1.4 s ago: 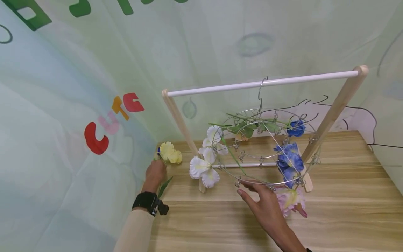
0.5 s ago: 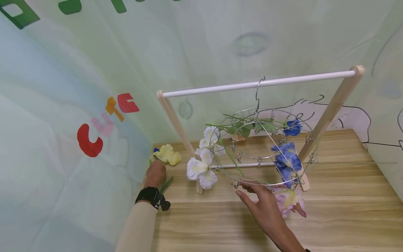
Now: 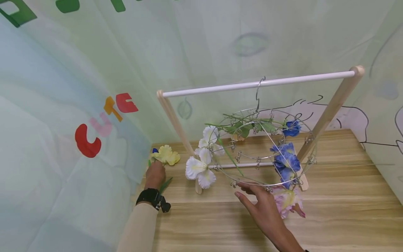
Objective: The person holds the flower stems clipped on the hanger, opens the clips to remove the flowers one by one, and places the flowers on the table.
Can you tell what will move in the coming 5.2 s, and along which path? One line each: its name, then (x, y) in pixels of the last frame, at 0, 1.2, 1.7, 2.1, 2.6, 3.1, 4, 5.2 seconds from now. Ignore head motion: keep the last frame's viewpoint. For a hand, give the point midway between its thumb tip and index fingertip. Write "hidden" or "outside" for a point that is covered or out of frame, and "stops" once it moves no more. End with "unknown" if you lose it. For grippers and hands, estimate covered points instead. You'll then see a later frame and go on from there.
white iris flower: (201, 169) (201, 169) (201, 169) (201, 169) (206, 172) (208, 172) (208, 191) (204, 175)
blue tulip with green stem: (152, 157) (151, 159) (146, 173) stops
left hand: (156, 168) (154, 163) (176, 154) (199, 159) (206, 166) (206, 171) (208, 180) (212, 184)
right hand: (228, 187) (217, 203) (204, 191) (205, 184) (209, 182) (210, 180) (213, 177) (215, 182)

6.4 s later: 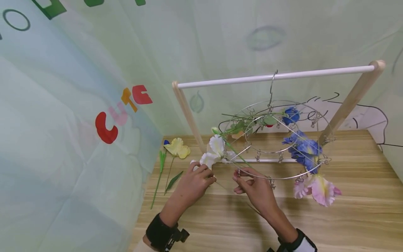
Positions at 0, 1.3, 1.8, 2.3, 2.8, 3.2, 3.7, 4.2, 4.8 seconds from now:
white iris flower: (205, 162) (175, 151) (174, 145) (179, 141) (184, 139) (188, 138) (191, 138) (193, 137) (195, 139)
left hand: (205, 178) (176, 168) (171, 160) (174, 154) (179, 152) (182, 151) (182, 149) (184, 148) (187, 149)

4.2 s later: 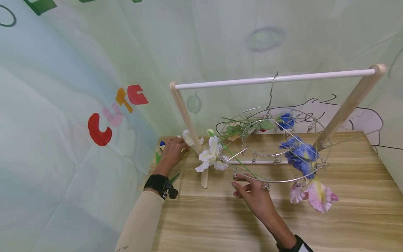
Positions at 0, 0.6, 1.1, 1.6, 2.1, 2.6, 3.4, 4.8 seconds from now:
left hand: (180, 150) (183, 151) (183, 153) (184, 155) (183, 156) (180, 154) (184, 153) (197, 154)
right hand: (225, 179) (225, 179) (225, 179) (225, 180) (224, 181) (223, 182) (220, 186) (220, 188)

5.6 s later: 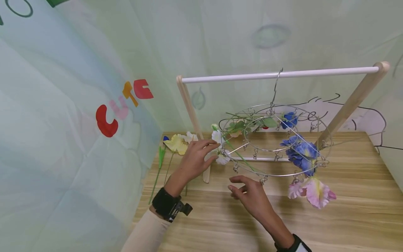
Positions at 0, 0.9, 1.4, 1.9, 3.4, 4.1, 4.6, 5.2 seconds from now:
white iris flower: (219, 148) (222, 150) (227, 156) (229, 159) (224, 157) (220, 159) (218, 163) (218, 159)
left hand: (211, 151) (216, 158) (221, 164) (225, 169) (224, 174) (224, 174) (223, 174) (224, 168)
right hand: (221, 182) (219, 183) (214, 186) (224, 174) (225, 168) stops

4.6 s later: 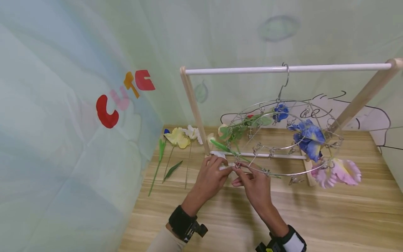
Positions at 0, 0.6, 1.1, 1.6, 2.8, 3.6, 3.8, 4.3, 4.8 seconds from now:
white iris flower: (219, 158) (222, 152) (224, 153) (225, 154) hidden hidden hidden (231, 166) (231, 162)
left hand: (223, 169) (225, 164) (223, 163) (223, 162) (222, 158) (222, 157) (222, 156) (222, 155) (217, 151)

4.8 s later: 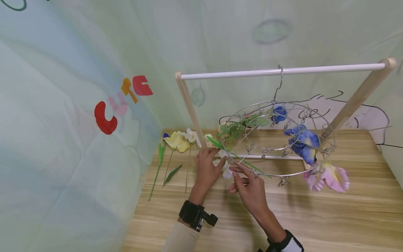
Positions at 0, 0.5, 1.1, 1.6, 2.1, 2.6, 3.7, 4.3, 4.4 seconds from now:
cream tulip with green stem: (220, 146) (220, 146) (221, 145) (224, 147) (231, 153) (237, 156) (236, 161) stops
left hand: (216, 153) (206, 146) (209, 142) (214, 146) (219, 152) (221, 157) (223, 161) stops
right hand: (225, 167) (224, 166) (226, 167) (225, 168) (215, 176) (215, 169) (226, 160) (224, 158) (223, 158)

